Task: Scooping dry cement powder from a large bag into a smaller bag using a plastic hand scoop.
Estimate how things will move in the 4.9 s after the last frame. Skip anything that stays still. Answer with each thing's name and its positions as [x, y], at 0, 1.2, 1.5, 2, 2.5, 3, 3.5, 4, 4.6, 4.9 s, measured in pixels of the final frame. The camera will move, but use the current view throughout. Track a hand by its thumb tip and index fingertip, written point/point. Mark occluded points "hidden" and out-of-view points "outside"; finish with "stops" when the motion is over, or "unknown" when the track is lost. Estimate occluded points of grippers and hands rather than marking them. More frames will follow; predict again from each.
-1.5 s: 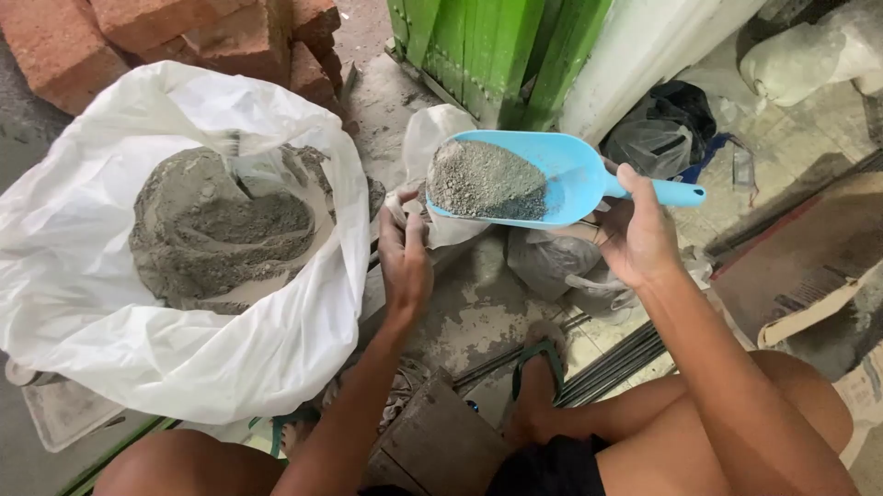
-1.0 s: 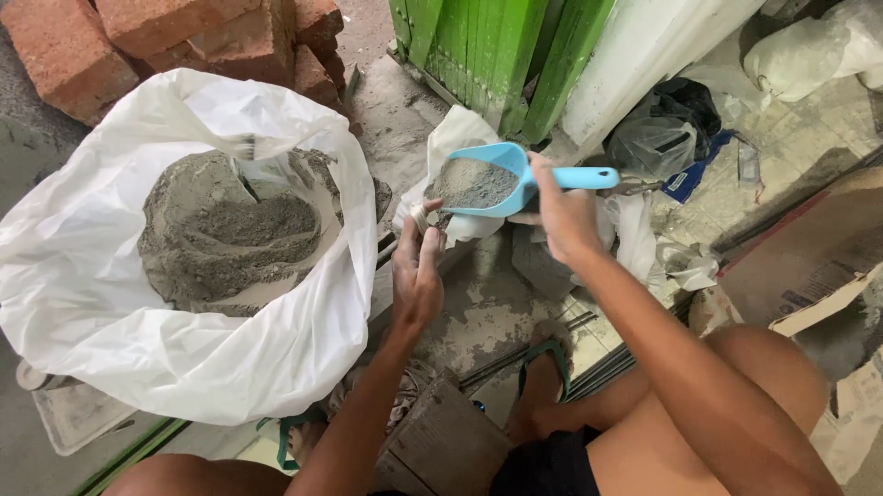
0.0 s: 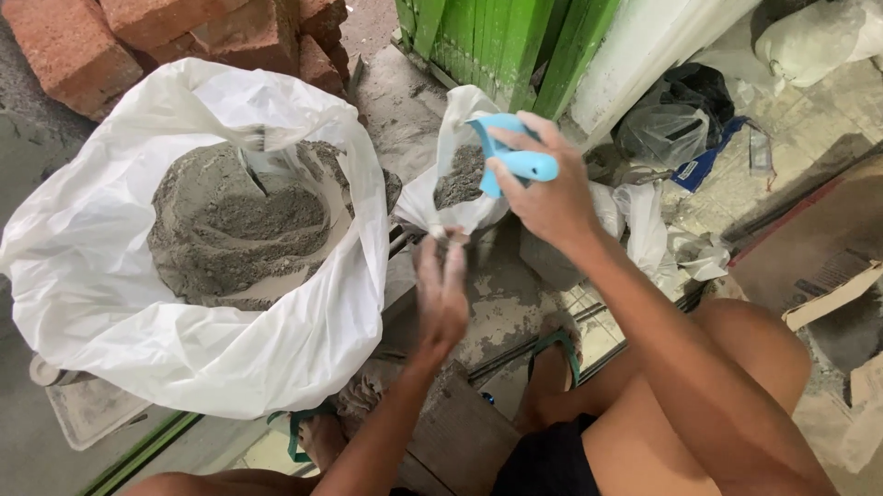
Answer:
blue plastic hand scoop: [508, 152] [525, 80] [445, 157] [298, 213] [280, 234] [303, 208] [291, 210] [346, 164] [351, 148] [341, 149]
large white plastic bag of cement: [207, 237] [207, 237] [207, 237] [248, 243] [224, 270] [239, 260] [245, 253] [243, 259] [230, 256] [225, 257]
left hand: [451, 250]/[460, 230] [512, 378]/[455, 262] [45, 254]/outside [150, 250]/[156, 241] [101, 276]/[106, 235] [121, 273]/[137, 254] [127, 271]/[144, 246] [103, 267]/[123, 242] [68, 258]/[105, 250] [46, 253]/[97, 246]
right hand: [497, 157]/[492, 134] [669, 78]/[597, 48] [545, 182]/[500, 83] [311, 236]/[282, 206] [275, 239]/[265, 237] [319, 187]/[315, 185] [281, 202]/[280, 170] [375, 153]/[366, 136] [402, 134]/[388, 119] [393, 136]/[378, 120]

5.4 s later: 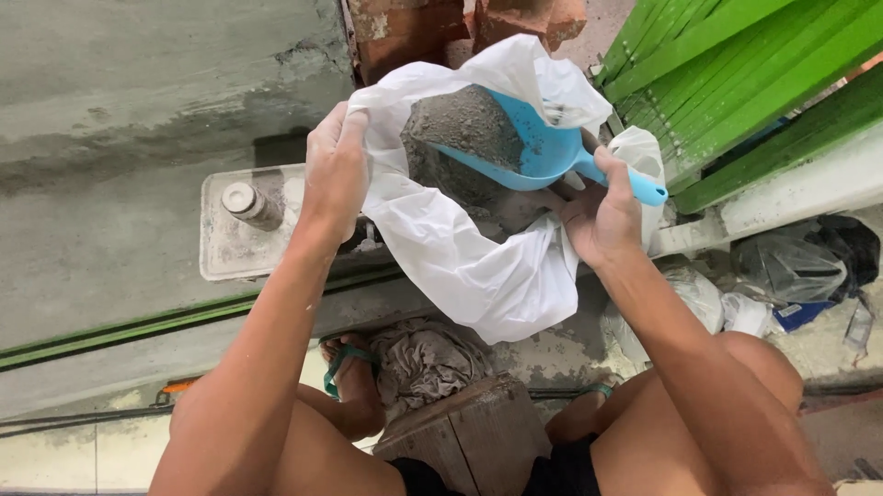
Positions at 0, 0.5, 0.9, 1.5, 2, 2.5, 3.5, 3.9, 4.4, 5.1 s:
blue plastic hand scoop: [535, 142] [587, 160] [726, 187] [732, 220] [679, 246] [642, 240] [736, 200] [847, 184] [871, 185] [867, 176]
large white plastic bag of cement: [472, 187] [477, 181] [501, 179] stops
small white plastic bag: [636, 160] [636, 160] [636, 160] [634, 232] [649, 214] [658, 232] [668, 216] [672, 215] [616, 216] [645, 227]
left hand: [364, 114]/[394, 126] [382, 103]/[397, 106] [489, 130]/[478, 63] [603, 234]/[555, 231] [595, 250]/[592, 208] [609, 246]/[602, 202] [619, 247]/[610, 200] [632, 283]/[613, 232] [669, 225]/[631, 222] [712, 318]/[723, 253]
right hand: [599, 155]/[580, 133] [674, 181]/[641, 148] [824, 228]/[772, 185] [801, 254]/[772, 229] [732, 254]/[710, 238] [669, 235]/[660, 231] [741, 209]/[746, 178] outside outside outside

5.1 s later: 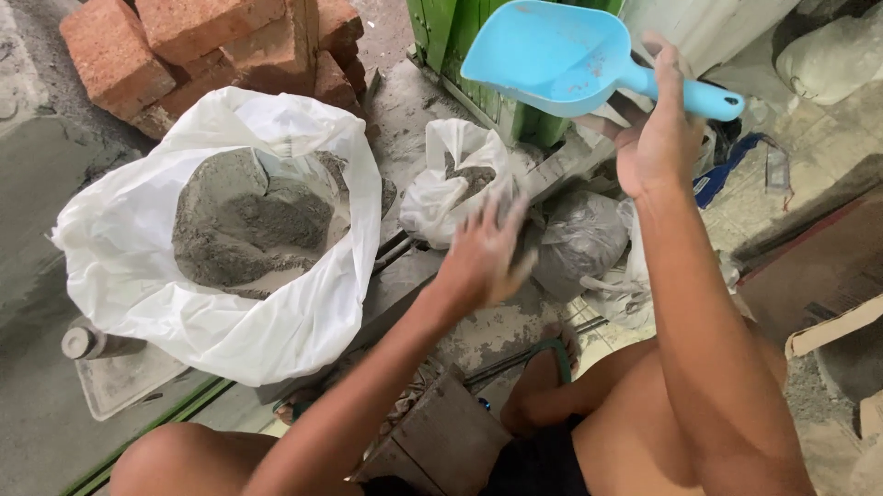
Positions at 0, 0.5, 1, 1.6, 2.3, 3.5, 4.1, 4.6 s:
blue plastic hand scoop: [585, 65] [438, 90] [234, 244] [287, 206] [280, 225] [291, 176] [324, 173] [343, 165]
large white plastic bag of cement: [226, 234] [226, 234] [243, 250] [228, 251] [224, 256] [219, 247] [232, 239] [249, 233]
left hand: [538, 249]/[524, 184] [326, 319]/[335, 292] [144, 199]/[93, 158] [113, 236]/[139, 218] [81, 224]/[142, 207] [53, 216]/[81, 169] [48, 208]/[78, 166] [112, 191]/[106, 162]
right hand: [666, 59]/[645, 45] [537, 85]/[512, 56] [285, 271]/[220, 256] [299, 209]/[286, 172] [290, 237]/[269, 213] [321, 154]/[314, 138] [373, 162]/[362, 146] [406, 168]/[393, 144]

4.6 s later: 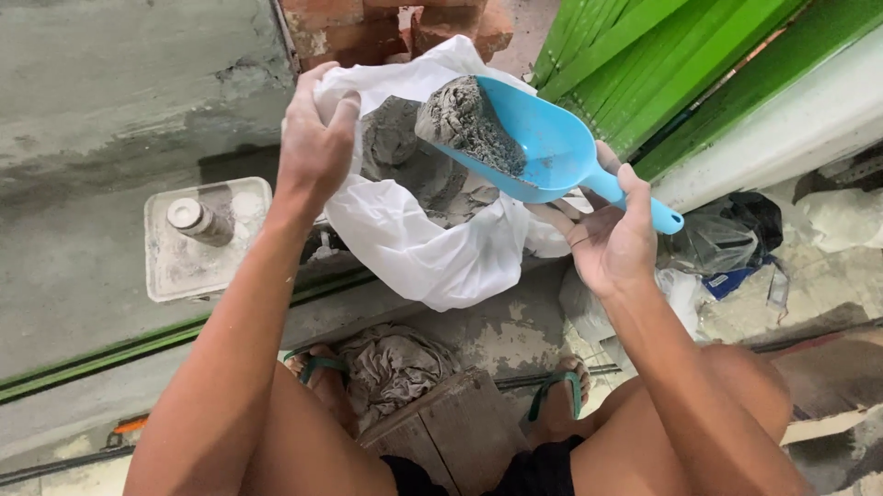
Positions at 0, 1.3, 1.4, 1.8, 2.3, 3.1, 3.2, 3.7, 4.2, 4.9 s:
blue plastic hand scoop: [545, 149] [718, 205] [709, 210] [652, 230] [595, 208] [631, 188] [616, 202] [634, 199] [668, 151] [497, 174]
large white plastic bag of cement: [428, 176] [401, 171] [401, 171] [401, 171] [401, 171] [401, 171] [401, 171] [401, 171] [401, 171] [428, 188]
small white plastic bag: [552, 227] [569, 203] [564, 206] [565, 199] [590, 200] [590, 197] [591, 199] [573, 201] stops
left hand: [353, 93]/[343, 67] [534, 189]/[530, 187] [516, 223]/[511, 222] [536, 208]/[551, 203] [557, 206]/[579, 191] [574, 235]/[552, 192] [589, 249]/[581, 191] [536, 264]/[535, 212] [580, 361]/[602, 298] [361, 127]/[348, 138]
right hand: [620, 169]/[592, 147] [796, 241]/[765, 214] [784, 242]/[752, 217] [719, 239]/[686, 224] [617, 198]/[607, 191] [628, 197]/[629, 169] [613, 205]/[616, 181] [625, 200]/[626, 175] [743, 149]/[720, 127] [500, 213]/[464, 198]

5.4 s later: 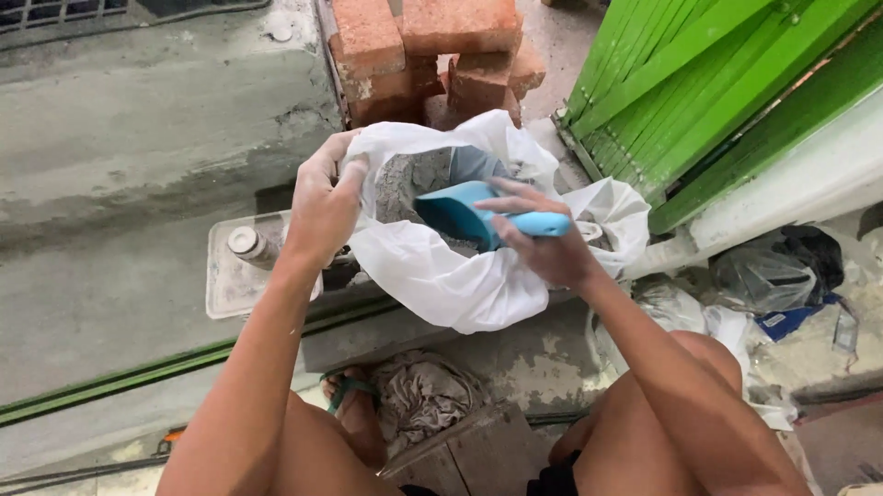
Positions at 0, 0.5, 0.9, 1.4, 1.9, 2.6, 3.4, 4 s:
blue plastic hand scoop: [483, 216] [478, 189] [476, 195] [478, 199] [486, 215] [495, 191] [497, 200] [515, 162]
left hand: [362, 156]/[383, 132] [377, 164]/[394, 162] [362, 149]/[391, 155] [365, 153]/[394, 160] [364, 152]/[393, 162] [362, 162]/[381, 164] [387, 197]/[405, 168] [354, 156]/[368, 123]
right hand: [485, 215]/[471, 202] [465, 204]/[461, 165] [481, 224]/[457, 207] [481, 226]/[461, 206] [489, 231]/[467, 206] [493, 214]/[482, 189] [512, 192]/[511, 168] [557, 147]/[549, 152]

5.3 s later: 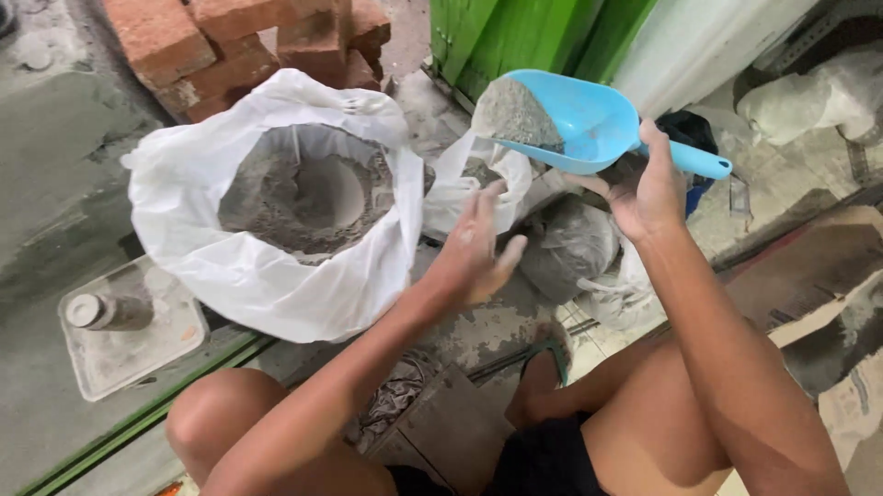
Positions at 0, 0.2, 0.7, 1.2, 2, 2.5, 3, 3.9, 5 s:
blue plastic hand scoop: [586, 127] [593, 145] [557, 155] [507, 163] [566, 116] [413, 150] [342, 189] [351, 153] [574, 107]
large white plastic bag of cement: [279, 207] [279, 207] [279, 207] [279, 207] [279, 207] [279, 207] [287, 223] [260, 224] [274, 195]
left hand: [516, 245]/[504, 183] [478, 229]/[453, 172] [452, 185]/[460, 198] [455, 201]/[459, 163] [493, 228]/[458, 163] [195, 192]/[131, 136] [205, 210]/[223, 196] [156, 200]/[194, 185] [506, 200]/[495, 149]
right hand: [648, 121]/[627, 121] [643, 137]/[627, 137] [594, 137]/[597, 142] [500, 175]/[496, 146] [596, 106]/[599, 81] [436, 153]/[438, 95] [343, 192]/[330, 164] [379, 130]/[379, 120] [638, 113]/[611, 116]

